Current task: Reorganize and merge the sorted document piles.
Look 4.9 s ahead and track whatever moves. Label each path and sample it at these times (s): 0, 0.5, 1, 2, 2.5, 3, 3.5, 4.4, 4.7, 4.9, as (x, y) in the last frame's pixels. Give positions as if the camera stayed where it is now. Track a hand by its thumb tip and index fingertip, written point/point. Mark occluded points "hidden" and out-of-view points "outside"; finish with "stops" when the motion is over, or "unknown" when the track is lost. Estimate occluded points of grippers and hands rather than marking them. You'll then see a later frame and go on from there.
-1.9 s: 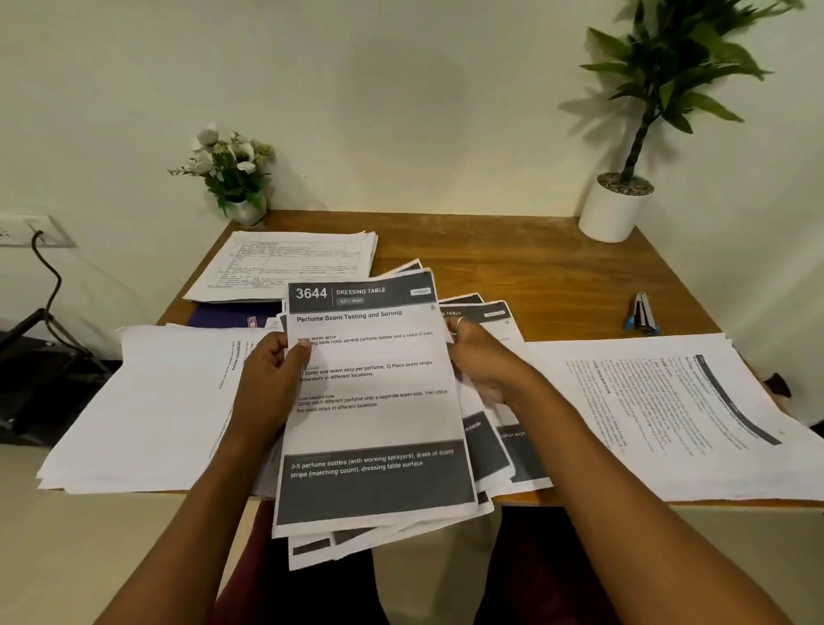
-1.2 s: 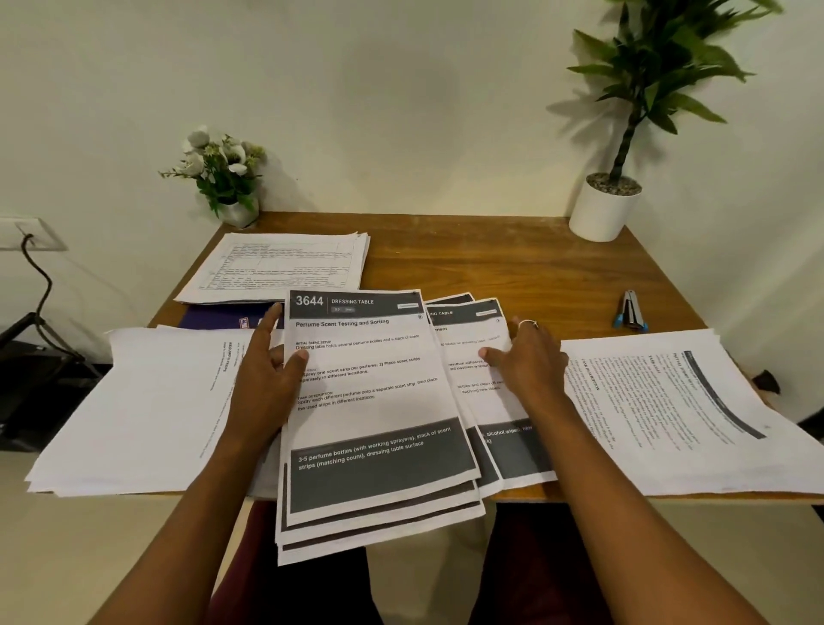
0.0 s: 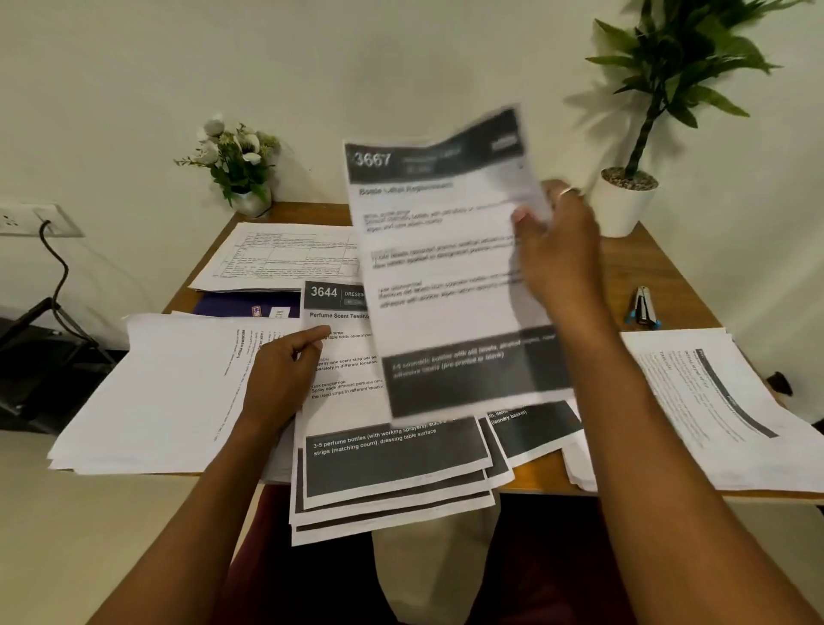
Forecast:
stack of sheets with dark header and footer bands: (380, 441) (386, 423) (390, 412) (387, 443) (385, 396) (443, 314) (459, 279) (538, 299) (575, 272) (579, 265)
printed sheet numbered 3667: (457, 271) (399, 400) (391, 400) (324, 420) hidden hidden hidden hidden hidden hidden
printed sheet numbered 2939: (530, 425) (530, 425) (493, 365) (416, 365) (384, 390) hidden hidden hidden hidden hidden
left hand: (315, 340)/(326, 328) (327, 343)/(327, 319) (324, 348)/(310, 303) (325, 346)/(305, 294) (341, 345)/(319, 307) (384, 256)/(384, 240) (422, 277)/(418, 268) (407, 278)/(433, 293) (484, 314)/(480, 307) (508, 316)/(490, 291)
right hand: (522, 203)/(520, 195) (426, 349)/(437, 326) (471, 338)/(496, 321) (447, 310)/(458, 304) (414, 347)/(438, 326) (491, 272)/(494, 255) (508, 283)/(507, 290) (569, 321)/(565, 309) (581, 297)/(587, 288) (577, 284)/(585, 272)

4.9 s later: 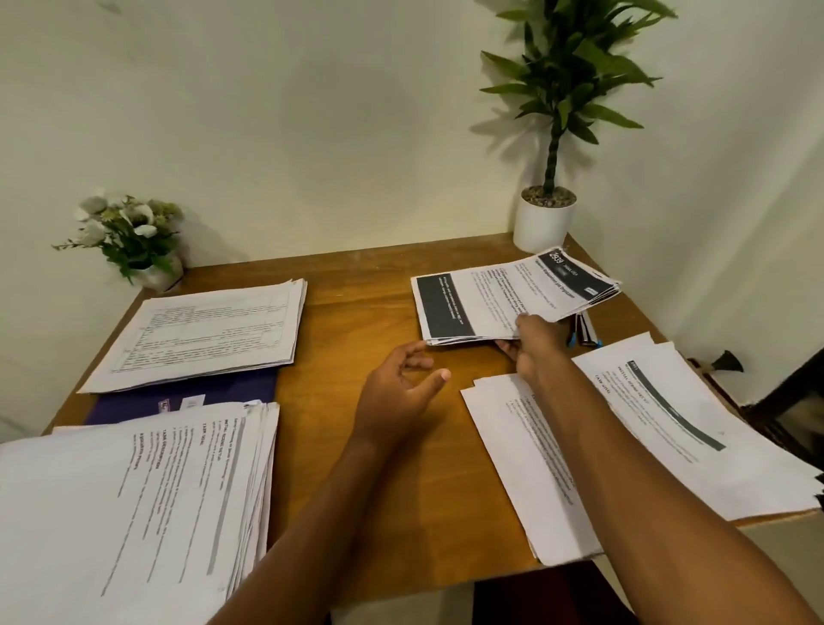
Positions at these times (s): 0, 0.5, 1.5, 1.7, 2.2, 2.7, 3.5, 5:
stack of sheets with dark header and footer bands: (511, 296) (512, 286) (586, 376) stops
stack of white text pages with a thin dark title bar: (637, 438) (637, 438) (647, 464) (637, 489) (548, 429) (423, 375) (416, 342) (416, 397)
left hand: (443, 367)/(422, 340) (439, 356)/(431, 335) (602, 419)/(579, 371) (594, 424)/(569, 393) (489, 400)/(495, 369) (339, 302)/(351, 302) (366, 378)/(353, 355) (317, 387)/(314, 376)
right hand: (512, 315)/(519, 302) (512, 297)/(521, 292) (656, 479)/(777, 478) (686, 501)/(821, 499) (592, 443)/(599, 419) (483, 297)/(478, 294) (475, 356)/(465, 350) (498, 379)/(501, 368)

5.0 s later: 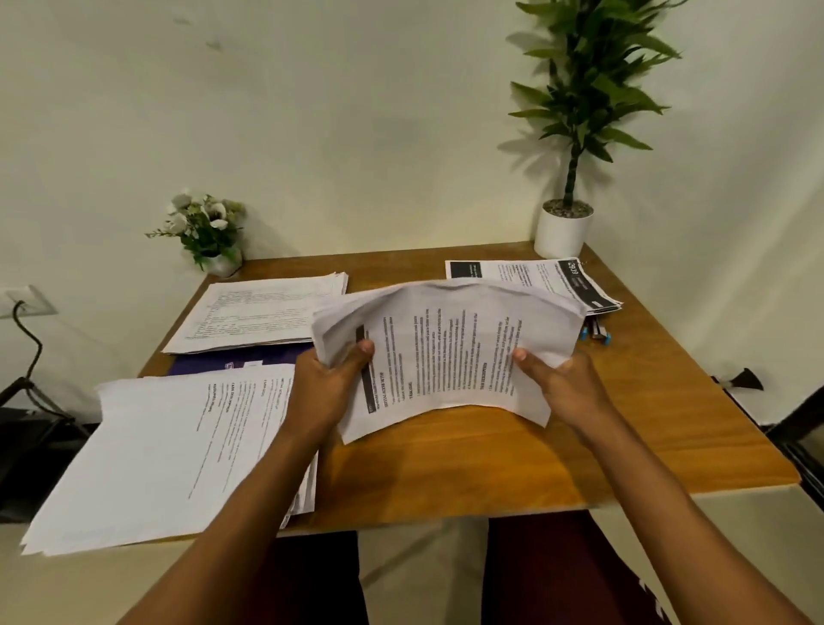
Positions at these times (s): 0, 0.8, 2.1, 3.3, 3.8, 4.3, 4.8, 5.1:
stack of white text pages with a thin dark title bar: (447, 350) (447, 347) (448, 304) (441, 316) (414, 302) (432, 348) (444, 351) (445, 356)
left hand: (367, 341)/(363, 335) (367, 351)/(365, 346) (398, 310)/(399, 294) (397, 348)/(387, 329) (403, 353)/(379, 327) (348, 317)/(356, 308) (367, 349)/(364, 339) (368, 353)/(364, 342)
right hand: (514, 347)/(517, 337) (520, 355)/(523, 348) (484, 311)/(497, 295) (471, 354)/(471, 351) (465, 353)/(473, 325) (504, 353)/(504, 327) (506, 359)/(512, 343) (506, 357)/(511, 344)

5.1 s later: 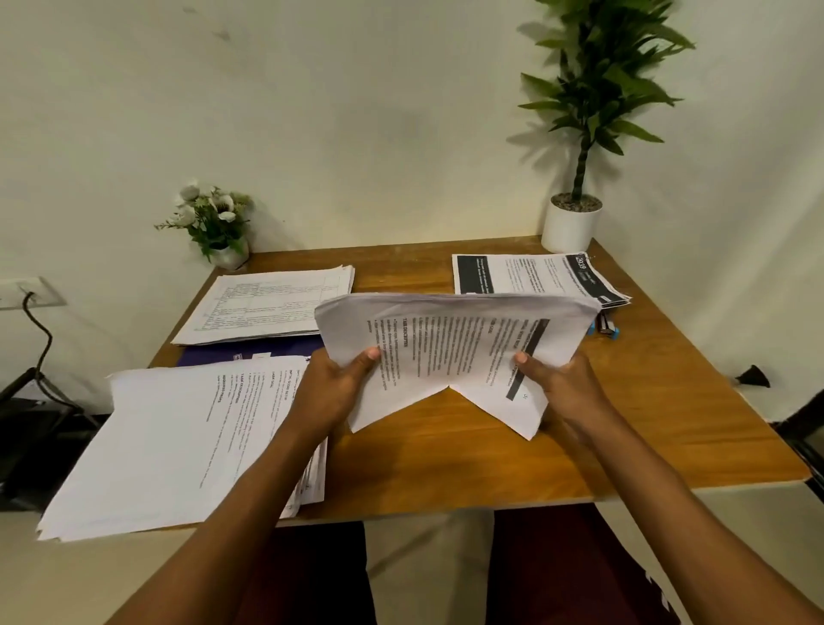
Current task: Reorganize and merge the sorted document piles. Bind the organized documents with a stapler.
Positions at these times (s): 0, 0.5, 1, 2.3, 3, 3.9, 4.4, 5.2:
stack of white text pages with a thin dark title bar: (453, 350) (448, 340) (445, 344) (442, 298) (440, 312) (450, 419) stops
small blue and silver stapler: (604, 325) (604, 325) (604, 325) (604, 325) (604, 325) (603, 324) (588, 332) (543, 345)
left hand: (377, 346)/(373, 336) (366, 339)/(365, 329) (367, 345)/(366, 337) (398, 298)/(399, 292) (396, 334)/(393, 319) (406, 355)/(402, 364) stops
right hand: (514, 352)/(519, 339) (512, 347)/(516, 332) (510, 356)/(516, 344) (480, 312)/(478, 300) (477, 344)/(477, 339) (557, 339)/(582, 332) (579, 342)/(601, 344) (553, 337)/(544, 336)

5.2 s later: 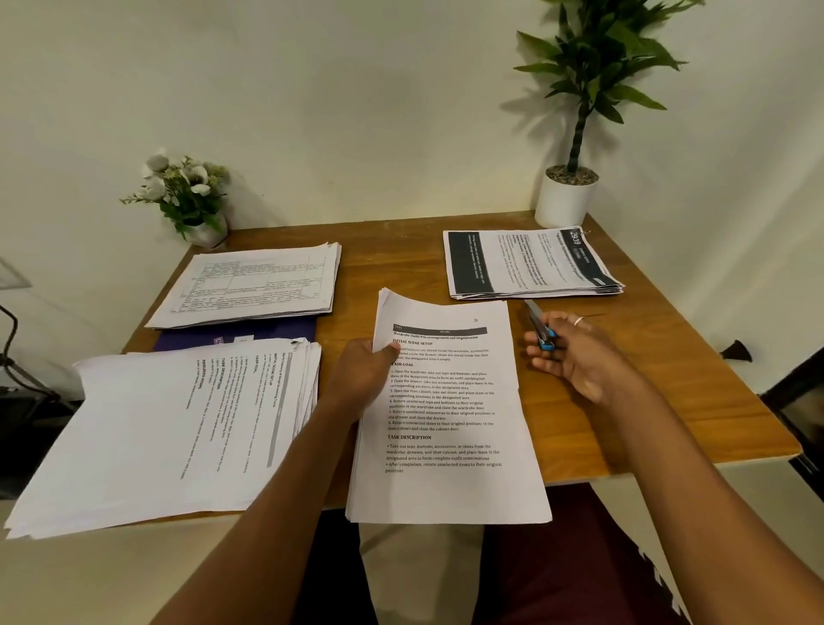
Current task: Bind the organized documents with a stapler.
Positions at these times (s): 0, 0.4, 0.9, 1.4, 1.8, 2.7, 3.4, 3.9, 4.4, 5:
stack of white text pages with a thin dark title bar: (447, 406) (447, 407) (448, 413) (448, 415) (446, 419) (446, 410) (432, 381) (423, 348) (419, 343) (419, 343)
small blue and silver stapler: (539, 325) (461, 261) (421, 280) (417, 291) (420, 295) (590, 318) (601, 333) stops
left hand: (397, 341)/(396, 349) (399, 342)/(398, 349) (399, 343)/(401, 348) (398, 343)/(400, 350) (399, 345)/(402, 351) (397, 344)/(396, 351) (395, 339)/(369, 287) (383, 308)/(364, 262) (445, 309)/(443, 280) (466, 324)/(454, 311)
right hand: (549, 316)/(539, 315) (453, 262)/(448, 253) (421, 282)/(415, 270) (414, 290)/(407, 285) (415, 295)/(409, 287) (586, 324)/(601, 321) (468, 339)/(479, 306) (466, 314)/(464, 305) (490, 288)/(504, 266) (505, 273)/(499, 250)

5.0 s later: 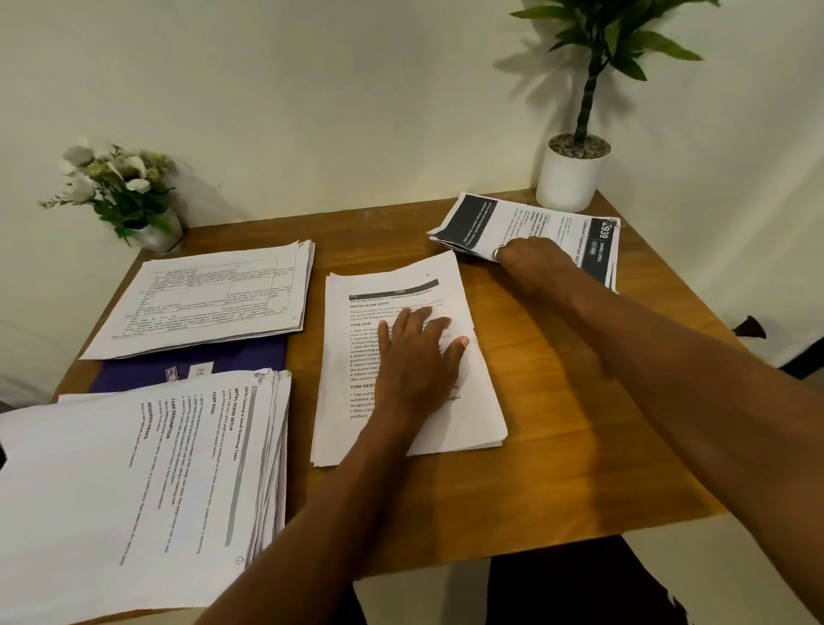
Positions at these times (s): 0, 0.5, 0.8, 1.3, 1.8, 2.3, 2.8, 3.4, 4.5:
stack of sheets with dark header and footer bands: (530, 237) (472, 230) (418, 370) (412, 378) (408, 326) (413, 369) (414, 303) (416, 326) (428, 321)
left hand: (462, 337)/(449, 319) (371, 278)/(391, 278) (330, 288)/(380, 314) (363, 370)/(358, 339) (345, 321)/(346, 309) (351, 377)/(351, 359) (367, 315)/(361, 299) (350, 341)/(346, 314) (316, 358)/(312, 327)
right hand: (506, 269)/(498, 241) (516, 254)/(512, 239) (475, 358)/(462, 328) (534, 302)/(483, 305) (460, 316)/(466, 302) (466, 364)/(472, 349) (454, 319)/(466, 295) (477, 347)/(482, 321) (518, 361)/(527, 322)

